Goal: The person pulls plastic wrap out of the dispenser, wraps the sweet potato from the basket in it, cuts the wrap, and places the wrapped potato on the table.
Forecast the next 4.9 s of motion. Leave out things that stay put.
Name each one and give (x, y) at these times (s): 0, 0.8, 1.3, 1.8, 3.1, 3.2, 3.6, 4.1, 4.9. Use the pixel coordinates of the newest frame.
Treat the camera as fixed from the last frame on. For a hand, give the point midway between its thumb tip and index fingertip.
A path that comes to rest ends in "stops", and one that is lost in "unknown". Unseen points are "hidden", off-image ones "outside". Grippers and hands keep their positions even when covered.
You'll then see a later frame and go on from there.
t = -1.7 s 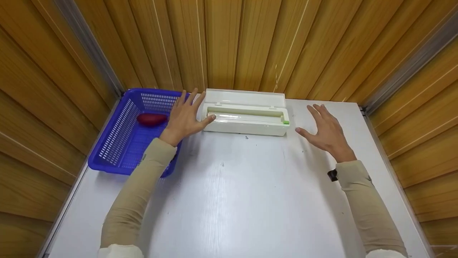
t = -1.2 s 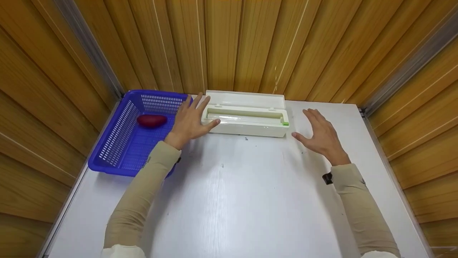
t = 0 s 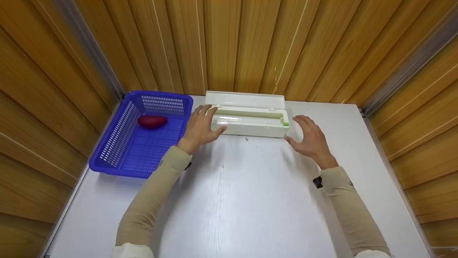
left hand: (224, 119) (219, 123) (218, 125) (217, 125) (217, 122) (217, 122) (217, 121) (216, 119) (216, 113)
right hand: (294, 130) (288, 131) (286, 131) (285, 132) (285, 129) (285, 129) (287, 126) (288, 122) (288, 118)

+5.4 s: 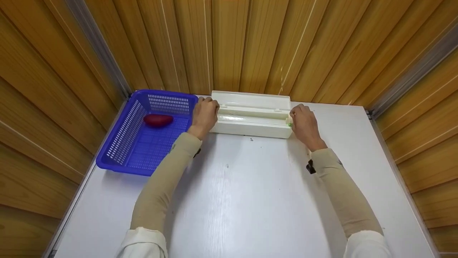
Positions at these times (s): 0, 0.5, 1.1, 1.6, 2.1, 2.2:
left hand: (222, 110) (221, 107) (220, 104) (220, 101) stops
right hand: (295, 116) (297, 114) (298, 110) (300, 108) stops

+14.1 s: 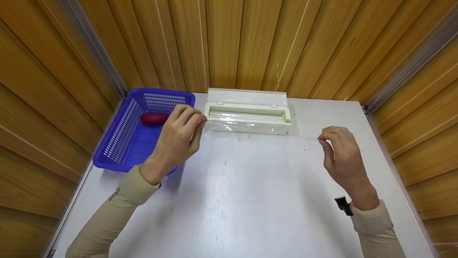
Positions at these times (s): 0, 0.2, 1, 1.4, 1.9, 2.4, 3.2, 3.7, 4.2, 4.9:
clear plastic wrap sheet: (258, 127) (256, 131) (253, 141) (251, 145) (250, 148) (249, 153) (248, 159) stops
left hand: (208, 124) (209, 130) (210, 148) (210, 157) (210, 164) (210, 171) (210, 184) (210, 191) (207, 194) (208, 194)
right hand: (325, 141) (321, 146) (310, 162) (306, 172) (302, 179) (297, 184) (292, 194) (291, 198) (290, 200) (289, 203)

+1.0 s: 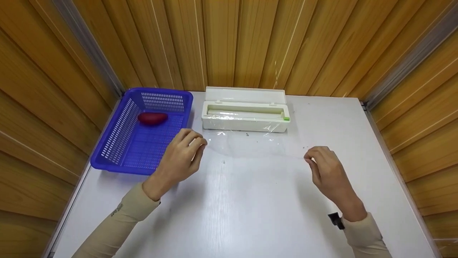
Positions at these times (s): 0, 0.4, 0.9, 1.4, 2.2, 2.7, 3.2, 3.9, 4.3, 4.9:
clear plastic wrap sheet: (251, 140) (249, 143) (249, 147) (247, 152) (247, 158) (246, 159) stops
left hand: (208, 147) (208, 157) (209, 164) (209, 170) (209, 183) (209, 190) (206, 194) stops
right hand: (309, 160) (305, 170) (301, 177) (296, 182) (291, 192) (290, 196) stops

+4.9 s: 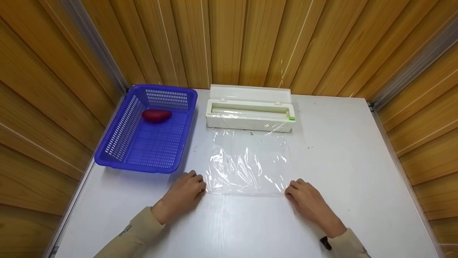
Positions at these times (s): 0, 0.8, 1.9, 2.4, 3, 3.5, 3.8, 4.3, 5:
left hand: (208, 193) (209, 185) (195, 135) (188, 122) (181, 113) (177, 108) (175, 105) (172, 102) (170, 105)

